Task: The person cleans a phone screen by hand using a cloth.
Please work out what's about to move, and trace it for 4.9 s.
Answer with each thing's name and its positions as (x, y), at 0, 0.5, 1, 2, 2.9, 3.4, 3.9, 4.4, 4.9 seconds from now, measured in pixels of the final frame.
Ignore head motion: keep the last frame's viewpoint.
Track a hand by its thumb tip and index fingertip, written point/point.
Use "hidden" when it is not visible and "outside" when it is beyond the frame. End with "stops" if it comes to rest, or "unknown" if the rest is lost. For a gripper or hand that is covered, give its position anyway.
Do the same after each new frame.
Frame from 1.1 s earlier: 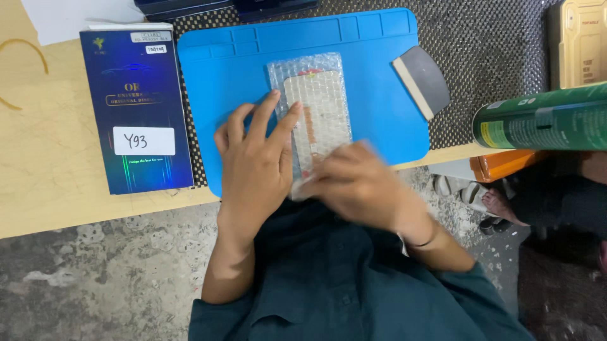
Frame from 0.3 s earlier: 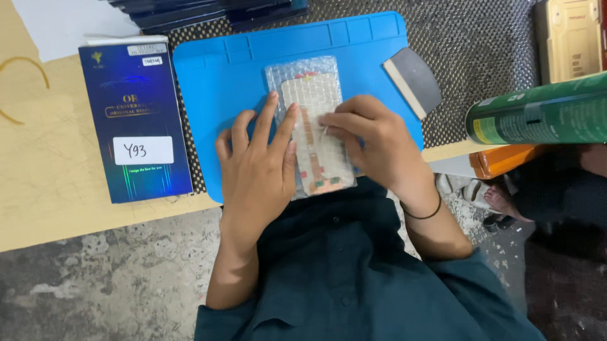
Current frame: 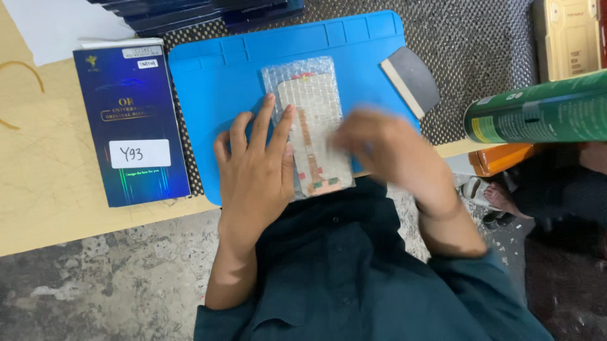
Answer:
phone screen in bubble wrap sleeve: (309, 128) (309, 129) (311, 130) (311, 133) (314, 131) (316, 131) (255, 144) (318, 133) (309, 143)
small white cloth: (333, 142) (322, 99) (312, 58) (263, 108) (343, 145) (392, 177) (387, 154) (377, 145) (341, 184)
left hand: (288, 148)/(290, 110) (306, 155)/(284, 108) (331, 181)/(280, 126) (327, 173)/(268, 156) (334, 184)/(283, 146) (375, 198)/(360, 142) (266, 185)/(243, 171) (328, 171)/(309, 156) (320, 182)/(291, 130)
right hand: (347, 144)/(334, 152) (338, 107)/(326, 115) (345, 62)/(330, 80) (291, 112)/(267, 119) (353, 146)/(338, 147) (392, 180)/(389, 174) (385, 150)/(387, 146) (383, 145)/(383, 134) (342, 180)/(337, 176)

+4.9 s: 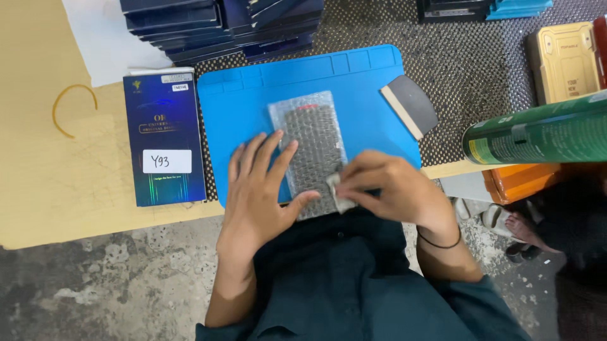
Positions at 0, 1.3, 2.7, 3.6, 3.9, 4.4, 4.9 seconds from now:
small white cloth: (339, 192) (311, 211) hidden (313, 179) (330, 136) (326, 105) (359, 208)
left hand: (320, 190)/(295, 143) (329, 228)/(293, 134) (329, 223)/(281, 157) (329, 215)/(292, 148) (330, 215)/(292, 147) (333, 214)/(294, 148) (330, 212)/(291, 141)
right hand: (340, 189)/(335, 185) (331, 205)/(307, 213) (315, 154)/(292, 155) (315, 164)/(313, 169) (345, 137)/(339, 143) (331, 102)/(334, 106) (360, 198)/(355, 198)

